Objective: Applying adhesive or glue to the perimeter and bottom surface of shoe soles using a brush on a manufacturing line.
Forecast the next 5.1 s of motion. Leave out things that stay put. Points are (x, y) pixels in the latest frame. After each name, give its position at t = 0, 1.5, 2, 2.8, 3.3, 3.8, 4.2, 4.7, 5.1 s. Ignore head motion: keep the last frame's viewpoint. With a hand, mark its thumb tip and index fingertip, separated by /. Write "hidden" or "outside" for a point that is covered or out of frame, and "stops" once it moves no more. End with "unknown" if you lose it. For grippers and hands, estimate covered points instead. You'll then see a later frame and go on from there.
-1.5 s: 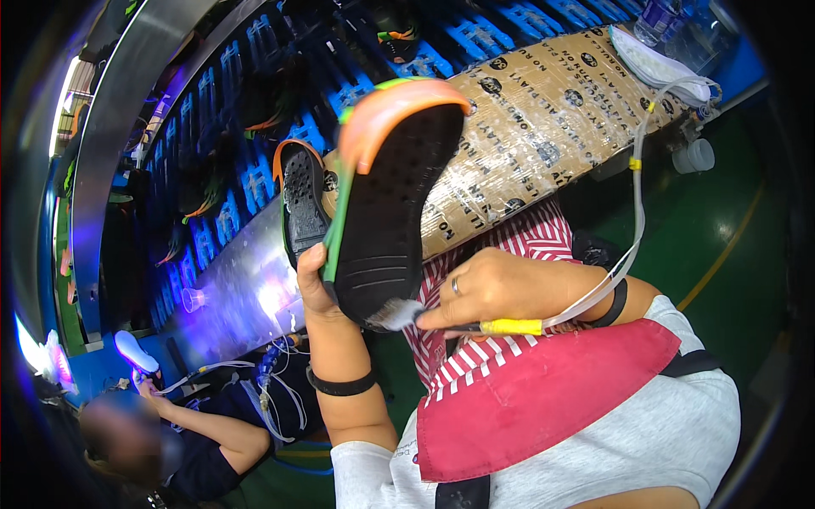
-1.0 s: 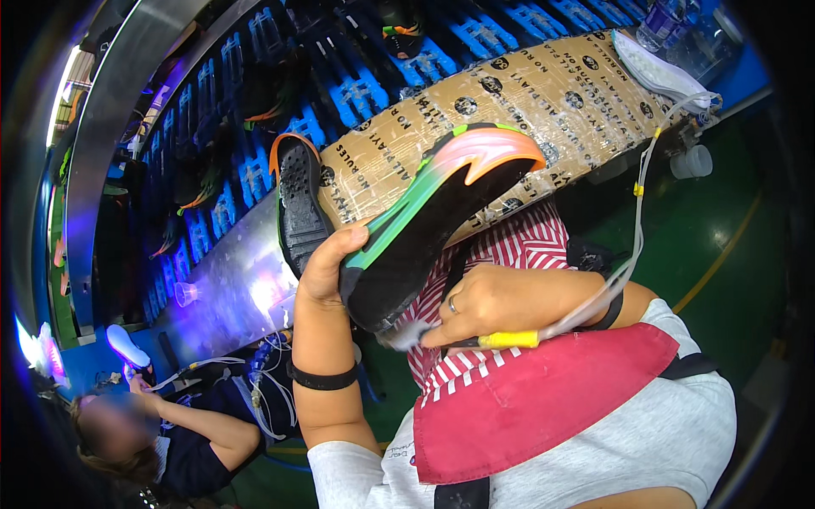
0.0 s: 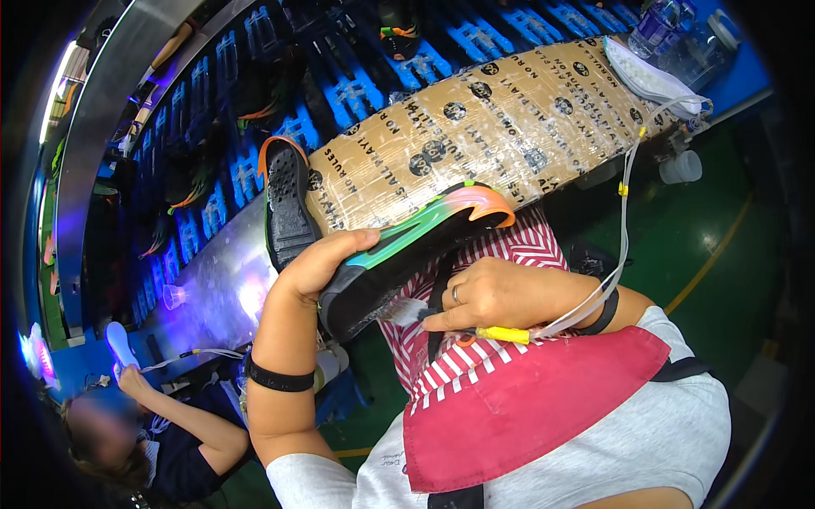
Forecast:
glue brush with yellow-taped handle and tube: (461, 327) (491, 209) (490, 194) (555, 148) (557, 150) (563, 147) (571, 146) (563, 146) (547, 151)
black shoe sole with orange and green trim: (410, 257) (228, 254) (250, 273) stops
left hand: (371, 231)/(393, 237) (208, 303)/(230, 251) (211, 303)/(219, 298) (412, 241)/(425, 267) (420, 260)/(418, 234) (428, 231)/(425, 206) (442, 240)/(444, 220) (437, 247)/(441, 230) (435, 243)/(434, 227)
right hand: (464, 324)/(434, 320) (485, 226)/(475, 200) (487, 208)/(474, 188) (561, 148)/(548, 136) (572, 152)/(556, 137) (579, 148)/(561, 134) (584, 151)/(571, 134) (577, 150)/(562, 133) (565, 148)/(545, 139)

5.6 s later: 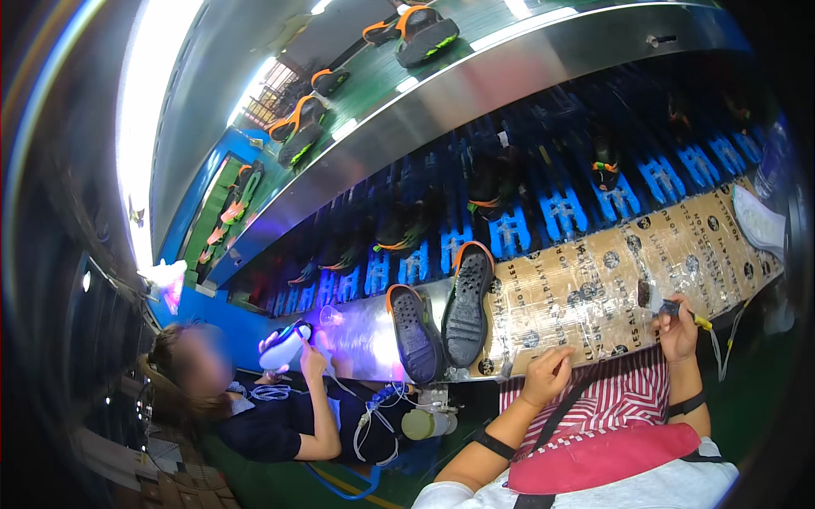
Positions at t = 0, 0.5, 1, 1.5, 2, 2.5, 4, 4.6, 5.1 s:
glue brush with yellow-taped handle and tube: (672, 308) (672, 305) (673, 300) (676, 296) (673, 298) (674, 297) (677, 298) (682, 321) (664, 341)
black shoe sole with orange and green trim: (239, 201) (239, 201) (239, 201) (239, 201) (239, 201) (239, 201) (249, 214) (565, 322) (558, 350)
left hand: (566, 358)/(572, 348) (524, 484)/(571, 435) outside outside (437, 501)/(467, 474) (259, 251)/(247, 249) (230, 274)/(230, 270) (559, 385)/(551, 387) (532, 382)/(542, 366)
right hand: (682, 305)/(673, 298) (681, 303)/(673, 294) (684, 299)/(675, 289) (686, 295)/(678, 283) (683, 297)/(674, 286) (687, 291)/(676, 287) (690, 297)/(680, 287) (682, 320)/(680, 309) (660, 345)/(657, 328)

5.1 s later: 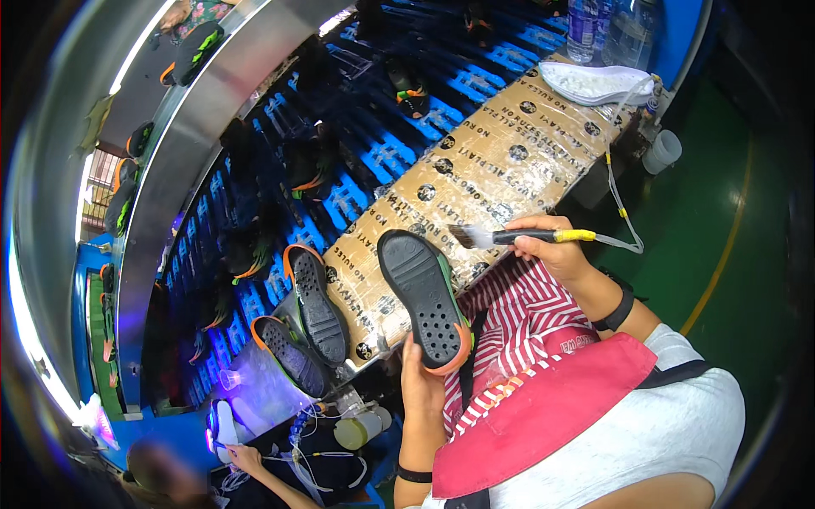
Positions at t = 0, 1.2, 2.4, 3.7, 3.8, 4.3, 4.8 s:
glue brush with yellow-taped handle and tube: (522, 235) (434, 328) (441, 349) (444, 377) (448, 373) (459, 377) (459, 382)
black shoe sole with orange and green trim: (424, 300) (427, 321) (385, 326) (345, 334) (344, 337) (341, 335) (333, 336)
left hand: (413, 343)/(418, 323) (422, 339)/(446, 315) (384, 352)/(415, 323) (357, 366)/(374, 327) (356, 366)/(373, 327) (347, 373)/(375, 324) (340, 377)/(377, 321)
right hand: (519, 241)/(507, 228) (428, 328)/(416, 312) (431, 360)/(421, 342) (444, 401)/(426, 390) (445, 394)/(428, 381) (457, 396)/(437, 385) (454, 393)/(436, 382)

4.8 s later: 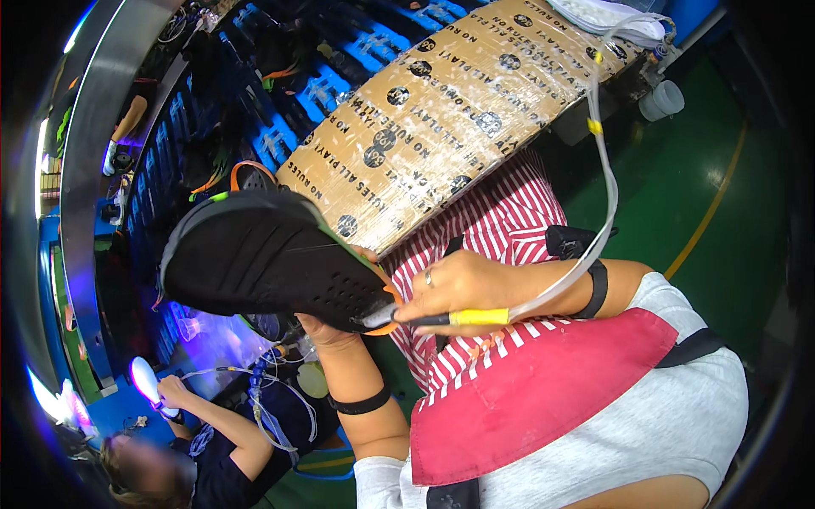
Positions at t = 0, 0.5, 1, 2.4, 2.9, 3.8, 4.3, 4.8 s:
glue brush with yellow-taped handle and tube: (436, 319) (442, 323) (435, 310) (455, 267) (525, 161) (425, 221) (432, 193) (409, 169)
black shoe sole with orange and green trim: (280, 263) (340, 236) (390, 224) (393, 242) (342, 271) (365, 281) hidden hidden
left hand: (292, 315)/(335, 244) (313, 286)/(337, 240) (343, 255)/(373, 246) (354, 257)/(381, 257) (334, 298)/(375, 279) (359, 314)/(382, 292) unknown
right hand: (429, 333)/(408, 319) (438, 343)/(410, 330) (432, 327)/(408, 319) (447, 293)/(424, 274) (497, 146)/(461, 120) (408, 237)/(352, 226) (389, 202)/(395, 124) (391, 160)/(364, 112)

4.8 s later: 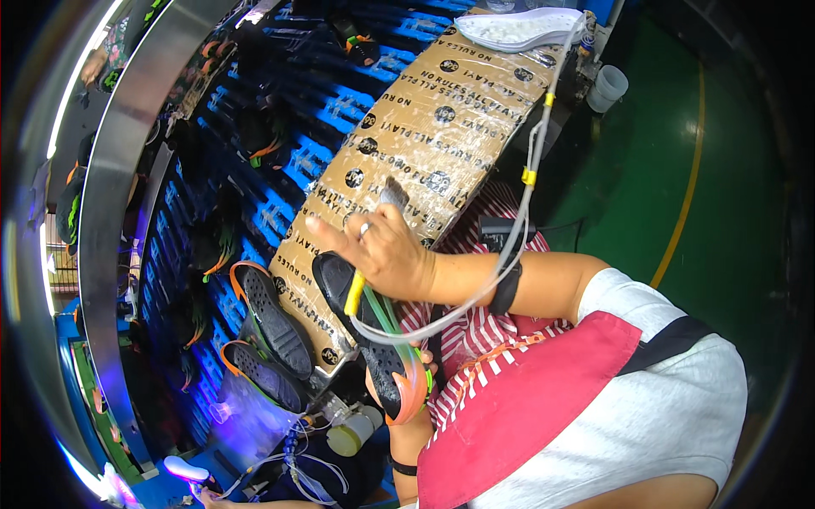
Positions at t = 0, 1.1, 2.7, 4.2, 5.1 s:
glue brush with yellow-taped handle and tube: (369, 252) (420, 341) (412, 308) (442, 228) (376, 296)
black shoe sole with orange and green trim: hidden (338, 346) (344, 328) (385, 328) hidden
right hand: (354, 247)/(317, 216) (394, 355)/(342, 332) (390, 323)/(350, 269) (430, 244)/(418, 223) (360, 296)/(359, 280)

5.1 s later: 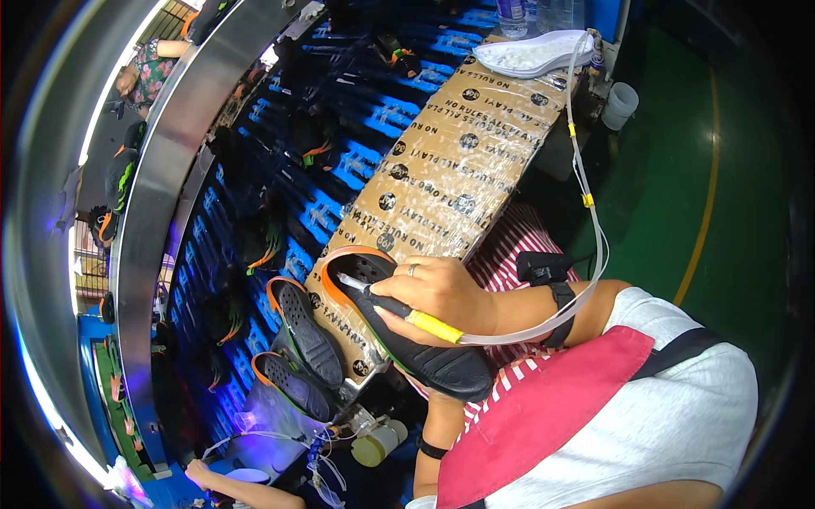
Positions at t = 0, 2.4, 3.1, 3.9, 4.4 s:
glue brush with yellow-taped handle and tube: (400, 309) (423, 379) (435, 384) (454, 383) (463, 388)
black shoe sole with orange and green trim: hidden hidden (318, 342) (343, 318) (421, 314)
right hand: (385, 309)/(385, 294) (420, 390)/(403, 376) (433, 403)/(411, 387) (457, 404)/(434, 396) (461, 392)/(438, 390)

